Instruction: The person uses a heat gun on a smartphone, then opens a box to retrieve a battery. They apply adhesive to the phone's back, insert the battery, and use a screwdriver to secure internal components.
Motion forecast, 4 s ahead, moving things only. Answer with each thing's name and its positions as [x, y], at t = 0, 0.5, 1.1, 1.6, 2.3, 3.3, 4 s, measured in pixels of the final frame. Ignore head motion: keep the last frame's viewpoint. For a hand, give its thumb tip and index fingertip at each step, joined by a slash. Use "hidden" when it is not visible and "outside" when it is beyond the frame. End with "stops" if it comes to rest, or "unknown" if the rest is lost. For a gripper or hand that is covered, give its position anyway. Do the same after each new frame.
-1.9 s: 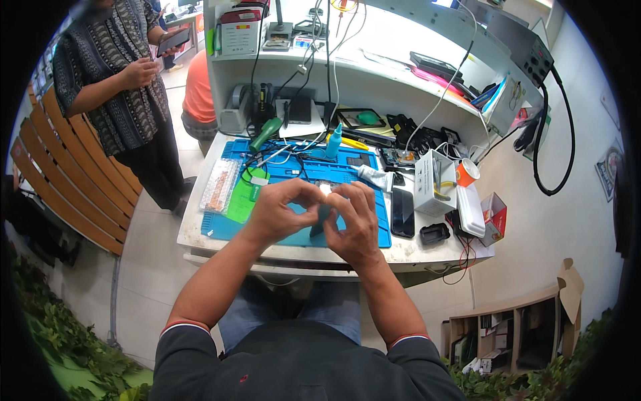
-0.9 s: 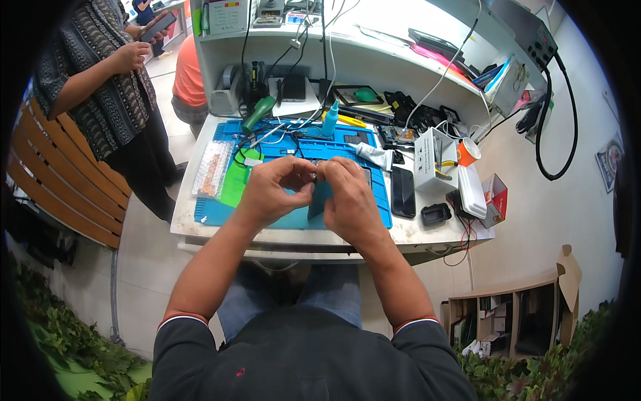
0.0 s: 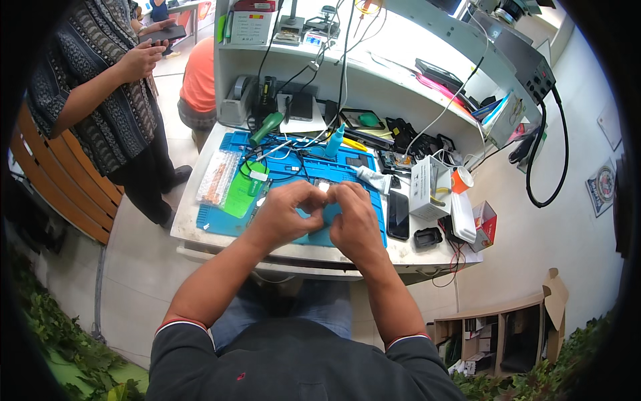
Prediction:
left hand: [319, 212]/[322, 200] [320, 215]/[324, 206] [317, 213]/[322, 203] [314, 216]/[319, 200] [318, 207]/[322, 180] [320, 207]/[331, 168] [324, 219]/[334, 187]
right hand: [343, 215]/[331, 198] [346, 221]/[332, 202] [339, 219]/[331, 202] [338, 212]/[329, 196] [339, 212]/[331, 196] [337, 215]/[332, 200] [345, 222]/[341, 212]

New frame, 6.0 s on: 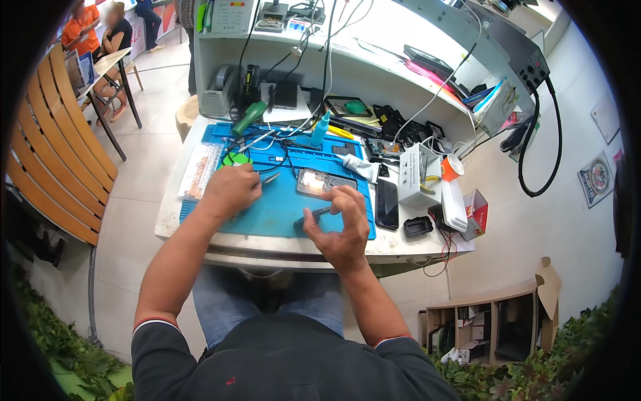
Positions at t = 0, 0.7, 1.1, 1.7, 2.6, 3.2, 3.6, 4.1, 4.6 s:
dark smartphone with loose screen: [314, 216] [318, 205] [322, 210] [324, 214] [324, 211] [326, 211] [327, 211] stops
black and silver pry card: [268, 180] [298, 236] [312, 243] [315, 243] [321, 234] [322, 236] [321, 235] [325, 235] [329, 233]
left hand: [258, 184]/[253, 180] [297, 218]/[298, 211] [305, 225]/[311, 216] [303, 225]/[314, 215] [300, 216]/[319, 207] [305, 218]/[321, 209] [306, 216]/[322, 207] [307, 215]/[327, 207] [310, 216]/[328, 207]
right hand: [309, 211]/[328, 203] [305, 204]/[323, 194] [318, 209]/[321, 200] [312, 212]/[324, 204] [306, 206]/[323, 197] [310, 201]/[326, 194] [309, 201]/[329, 192] [310, 204]/[338, 197] [306, 201]/[337, 194]

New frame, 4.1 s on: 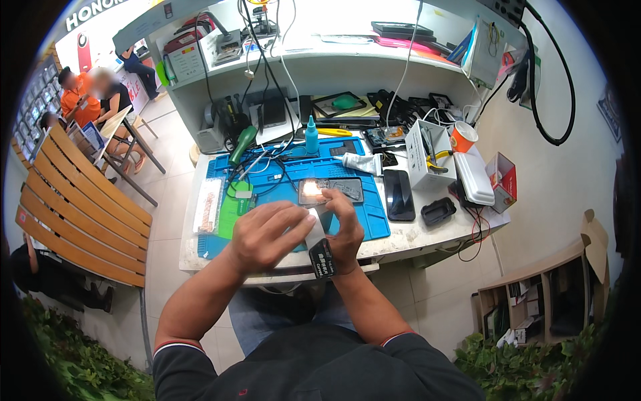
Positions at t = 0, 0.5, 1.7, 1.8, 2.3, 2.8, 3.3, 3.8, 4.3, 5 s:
dark smartphone with loose screen: [324, 217] [325, 216] hidden hidden [324, 211] [324, 212] [320, 215] [315, 218] [311, 221] [310, 219]
black and silver pry card: [319, 246] [323, 243] [336, 238] [338, 238] [336, 242] [334, 246] [344, 239] [348, 234] [341, 202] [327, 181]
left hand: [297, 229]/[311, 217] [301, 229]/[313, 218] [310, 225]/[321, 211] [310, 224]/[321, 211] [311, 227]/[323, 216] [311, 233]/[319, 219] [314, 226]/[324, 217] [320, 215]/[325, 212] [320, 208]/[313, 201] [309, 206]/[305, 197]
right hand: [303, 217]/[328, 203] [299, 214]/[326, 200] [291, 212]/[331, 200] [291, 211]/[331, 200] [290, 213]/[330, 204] [290, 218]/[330, 206] [292, 212]/[327, 206] [280, 220]/[317, 206] stops

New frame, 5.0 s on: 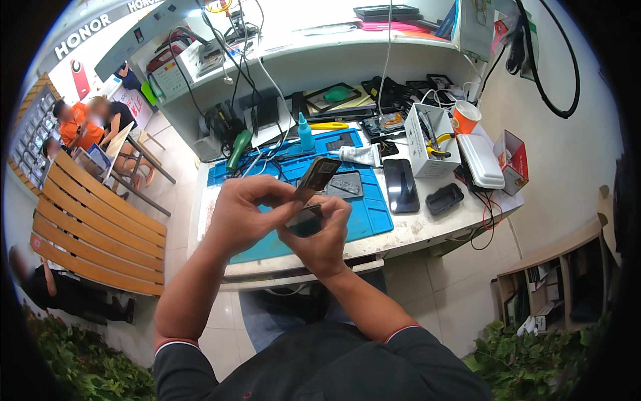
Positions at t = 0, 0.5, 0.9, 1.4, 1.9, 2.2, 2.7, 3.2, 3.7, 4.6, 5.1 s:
dark smartphone with loose screen: [306, 220] [286, 229] [270, 245] [275, 255] [288, 258] [282, 260] [272, 259] [265, 250] [287, 253] [292, 252] [285, 254]
black and silver pry card: [314, 180] [261, 194] [216, 205] [222, 212] [274, 206] [265, 211] stops
left hand: [299, 207]/[294, 199] [271, 208]/[264, 197] [234, 216]/[235, 213] [240, 228]/[241, 222] [269, 219]/[261, 215] [271, 246]/[266, 234] [259, 270]/[261, 261] [251, 267]/[249, 248] [269, 285]/[265, 272] [279, 294]/[274, 278] [293, 285]/[280, 232]
right hand: [275, 223]/[318, 204] [261, 239]/[293, 216] [256, 252]/[275, 240] [262, 268]/[286, 254] [272, 271]/[300, 253] [273, 276]/[291, 256] [269, 273]/[270, 257] [269, 277]/[267, 255] [283, 281]/[285, 260] [289, 280]/[288, 253] [291, 290]/[291, 236]

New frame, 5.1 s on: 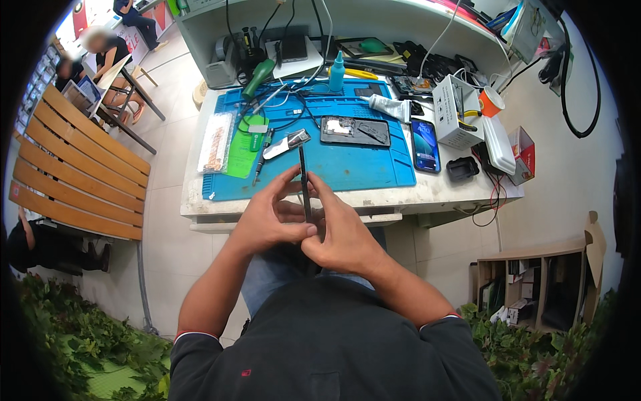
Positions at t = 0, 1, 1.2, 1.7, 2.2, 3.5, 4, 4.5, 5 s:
dark smartphone with loose screen: [306, 192] [309, 191] [310, 190] [318, 188] [316, 183] [320, 172] [319, 178] [317, 181] [315, 180]
left hand: [314, 228]/[298, 169] [315, 232]/[306, 173] [316, 231]/[305, 172] [320, 231]/[308, 170] [324, 226]/[305, 162] [321, 196]/[312, 139] [322, 197]/[312, 144] [316, 187]/[316, 152] [315, 172]/[321, 152]
right hand: [309, 234]/[314, 174] [314, 220]/[314, 184] [315, 218]/[313, 182] [323, 208]/[323, 177] [322, 184]/[329, 151] [325, 179]/[322, 132] [320, 168]/[321, 137] [319, 156]/[313, 145] [317, 148]/[313, 148]

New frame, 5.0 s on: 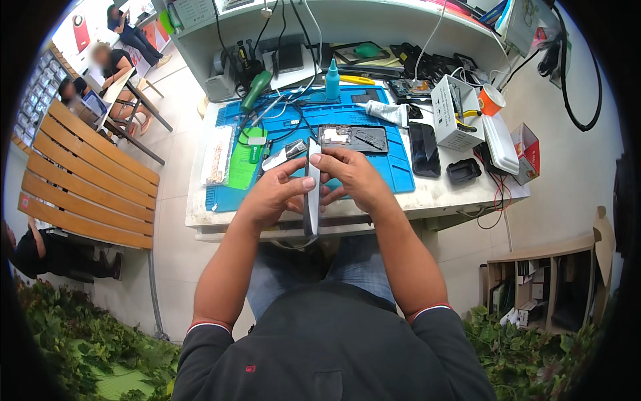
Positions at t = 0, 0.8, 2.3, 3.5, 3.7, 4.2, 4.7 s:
dark smartphone with loose screen: [312, 189] [312, 179] [318, 177] [325, 184] [322, 182] [319, 180] [318, 174]
left hand: [311, 182]/[318, 161] [311, 174]/[306, 152] [329, 183]/[295, 154] [316, 179]/[306, 160] [317, 176]/[305, 160] [312, 175]/[304, 155] [309, 173]/[295, 154]
right hand: [313, 158]/[311, 157] [316, 224]/[315, 150] [327, 178]/[325, 170] [324, 175]/[316, 170] [321, 178]/[314, 170] [326, 216]/[319, 168] [327, 206]/[323, 167]

